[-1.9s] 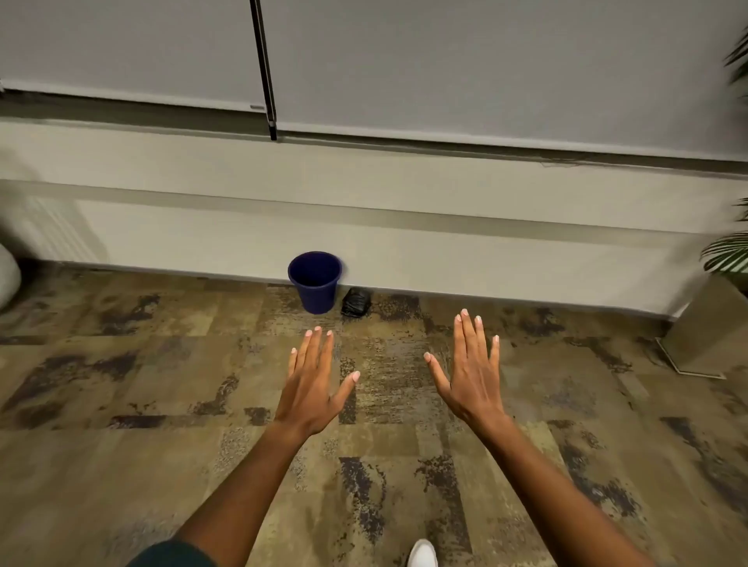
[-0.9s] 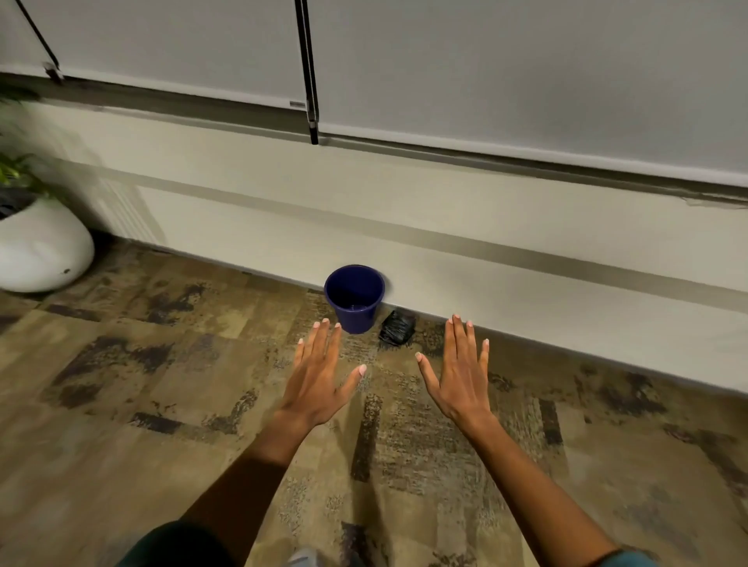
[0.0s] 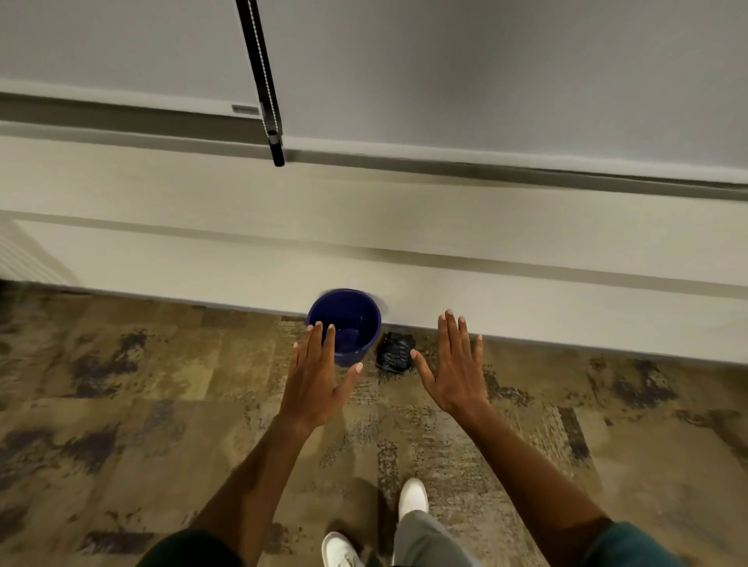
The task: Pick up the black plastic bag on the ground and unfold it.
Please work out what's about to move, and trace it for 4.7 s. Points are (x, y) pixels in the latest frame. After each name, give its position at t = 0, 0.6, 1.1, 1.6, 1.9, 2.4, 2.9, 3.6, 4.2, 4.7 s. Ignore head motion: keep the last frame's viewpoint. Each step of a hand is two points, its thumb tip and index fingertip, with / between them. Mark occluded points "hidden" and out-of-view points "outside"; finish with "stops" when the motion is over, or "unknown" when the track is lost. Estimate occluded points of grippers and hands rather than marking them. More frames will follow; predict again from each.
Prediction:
black plastic bag: (395, 353) (395, 353) (395, 353) (395, 353) (395, 353) (398, 349) (392, 352) (391, 356) (383, 355) (363, 360)
left hand: (357, 364)/(331, 325) (348, 301)/(323, 280) (343, 320)/(324, 306) (352, 368)/(341, 354) (358, 379)/(349, 366) (358, 384)/(349, 372) (363, 375)/(354, 364) (376, 357)/(367, 344) (368, 358)/(361, 361) (349, 346)/(346, 354)
right hand: (416, 351)/(446, 316) (386, 301)/(401, 275) (379, 318)/(394, 299) (385, 358)/(393, 343) (387, 367)/(388, 355) (390, 368)/(387, 359) (400, 350)/(399, 351) (401, 333)/(404, 332) (386, 328)/(390, 327) (386, 326)/(390, 326)

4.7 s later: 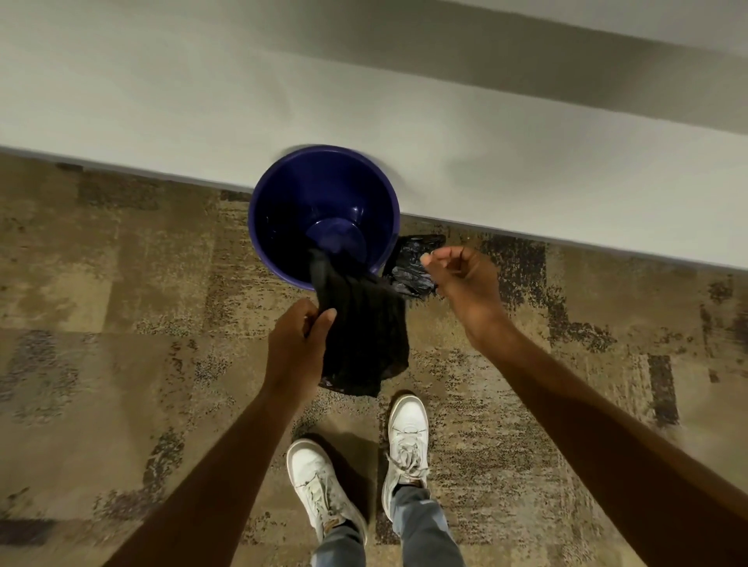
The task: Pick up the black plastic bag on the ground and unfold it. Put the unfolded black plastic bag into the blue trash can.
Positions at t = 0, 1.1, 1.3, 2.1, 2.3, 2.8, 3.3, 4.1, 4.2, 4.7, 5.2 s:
black plastic bag: (362, 330) (345, 339) (351, 335) (393, 309) (382, 302) (388, 324) (398, 325) (403, 311) (402, 304) (382, 243) (355, 123)
left hand: (330, 310)/(320, 331) (316, 325)/(307, 335) (314, 326)/(308, 338) (406, 322)/(403, 347) (410, 308)/(410, 340) (387, 326)/(386, 331) (334, 328)/(338, 331) (271, 314)/(275, 317) (271, 313)/(276, 316) (226, 226)/(248, 241) (141, 104)/(178, 131)
right hand: (424, 259)/(432, 255) (403, 335)/(398, 329) (426, 321)/(420, 318) (440, 307)/(451, 292) (409, 329)/(415, 305) (383, 353)/(400, 340) (449, 326)/(450, 328) (517, 298)/(512, 296) (506, 295)/(503, 293) (510, 194)/(500, 194) (538, 28)/(527, 26)

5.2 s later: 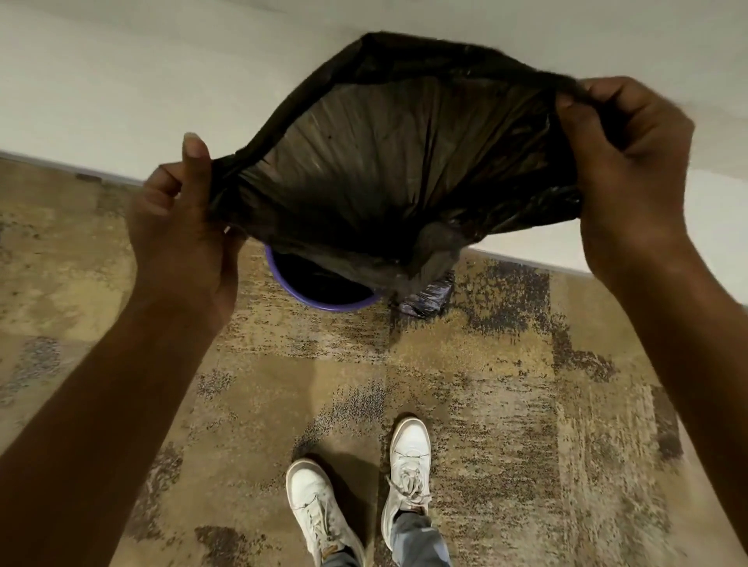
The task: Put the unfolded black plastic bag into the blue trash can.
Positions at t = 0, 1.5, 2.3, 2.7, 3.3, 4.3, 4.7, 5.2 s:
black plastic bag: (392, 164) (361, 257) (352, 263) (353, 298) (362, 372) (347, 302) (343, 297) (349, 308)
blue trash can: (324, 281) (324, 281) (342, 235) (346, 271) (351, 344) stops
left hand: (200, 141)/(229, 165) (269, 257)/(264, 263) (287, 275)/(284, 279) (289, 312)/(292, 314) (292, 386)/(293, 393) (258, 294)/(256, 302) (256, 277)/(250, 285) (258, 310)/(257, 318)
right hand: (566, 93)/(557, 91) (427, 226)/(430, 240) (408, 254)/(407, 260) (412, 293)/(409, 297) (420, 365)/(419, 372) (412, 256)/(411, 266) (404, 258)/(410, 267) (405, 290)/(417, 303)

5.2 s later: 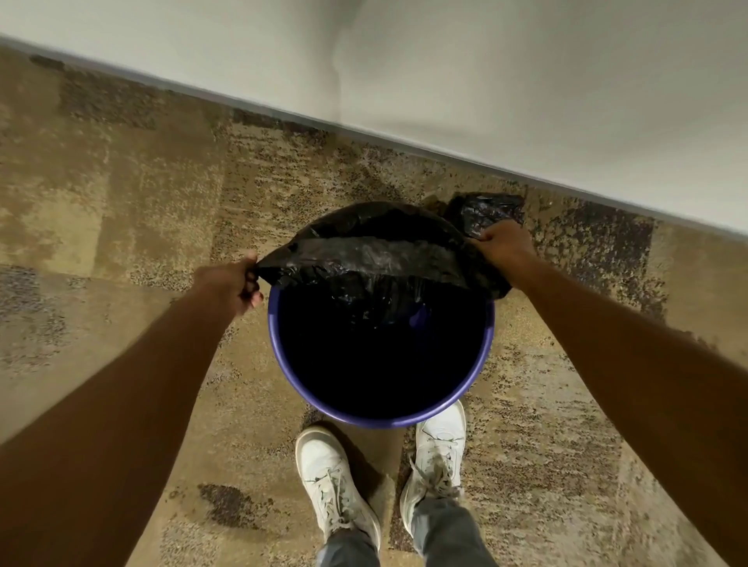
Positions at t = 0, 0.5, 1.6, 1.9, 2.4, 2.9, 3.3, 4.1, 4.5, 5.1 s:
black plastic bag: (380, 260) (382, 282) (391, 304) (384, 305) (383, 313) (382, 317) (379, 322) (381, 311) stops
left hand: (254, 255)/(252, 267) (267, 313)/(266, 307) (267, 327)/(279, 333) (279, 392)/(284, 388) (282, 410)/(279, 404) (304, 425)/(306, 422) (329, 435)/(337, 437) (317, 392)/(321, 395) (291, 378)/(300, 377) (265, 326)/(268, 327)
right hand: (462, 239)/(478, 258) (490, 287)/(484, 295) (528, 337)/(495, 336) (495, 382)/(490, 381) (483, 370)/(477, 366) (480, 398)/(472, 394) (450, 426)/(446, 414) (453, 387)/(446, 378) (467, 369)/(459, 365) (485, 305)/(478, 305)

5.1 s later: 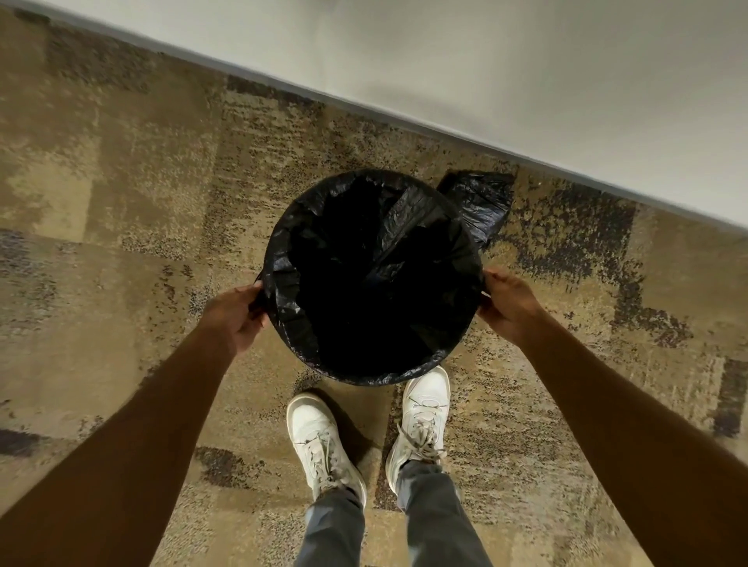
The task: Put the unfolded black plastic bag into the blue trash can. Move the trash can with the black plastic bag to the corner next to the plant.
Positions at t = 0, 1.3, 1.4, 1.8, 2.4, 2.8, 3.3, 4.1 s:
black plastic bag: (373, 277) (373, 268) (376, 265) (378, 264) (391, 263) (377, 272) (376, 275) (331, 256)
blue trash can: (373, 277) (373, 277) (373, 277) (373, 277) (373, 277) (373, 277) (373, 278) (322, 272)
left hand: (260, 289)/(262, 289) (330, 242)/(347, 265) (343, 247)/(353, 264) (384, 331)/(369, 288) (389, 344)/(380, 334) (339, 288)/(346, 292) (302, 340)/(276, 344) (240, 333)/(242, 331)
right hand: (472, 274)/(465, 273) (381, 265)/(385, 273) (382, 268)/(385, 274) (371, 288)/(362, 286) (365, 283)/(372, 270) (405, 265)/(389, 261) (456, 315)/(469, 307) (431, 288)/(439, 295)

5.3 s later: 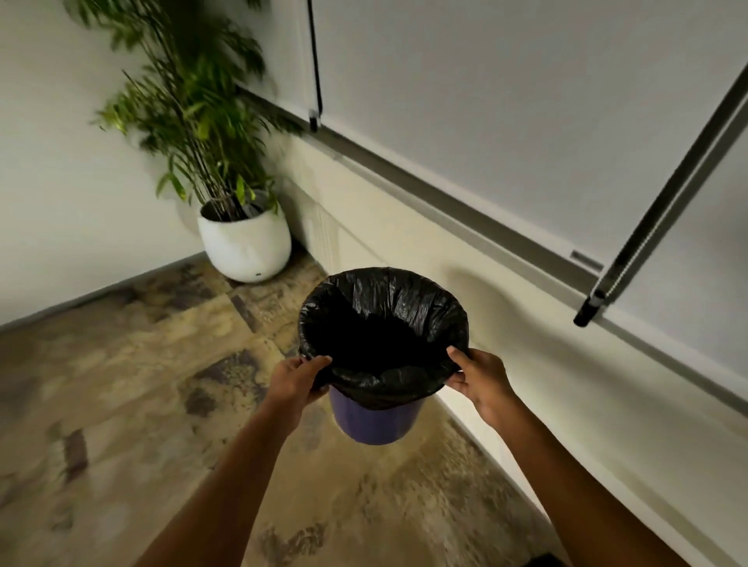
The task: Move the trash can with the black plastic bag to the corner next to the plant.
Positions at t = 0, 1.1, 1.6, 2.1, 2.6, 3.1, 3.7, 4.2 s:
black plastic bag: (383, 333) (267, 224) (266, 199) (258, 191) (254, 181) (265, 200) (278, 239) (287, 261)
blue trash can: (381, 357) (267, 242) (269, 209) (257, 196) (251, 181) (263, 194) (276, 235) (285, 257)
left hand: (328, 358)/(327, 367) (224, 249)/(221, 251) (234, 221)/(234, 221) (230, 206)/(233, 207) (228, 190)/(233, 190) (242, 208)/(244, 209) (257, 247)/(259, 245) (269, 271)/(267, 269)
right hand: (449, 351)/(445, 357) (318, 223)/(315, 225) (307, 193)/(306, 196) (289, 186)/(288, 188) (280, 178)/(282, 182) (286, 195)/(290, 199) (295, 239)/(298, 239) (304, 260)/(308, 264)

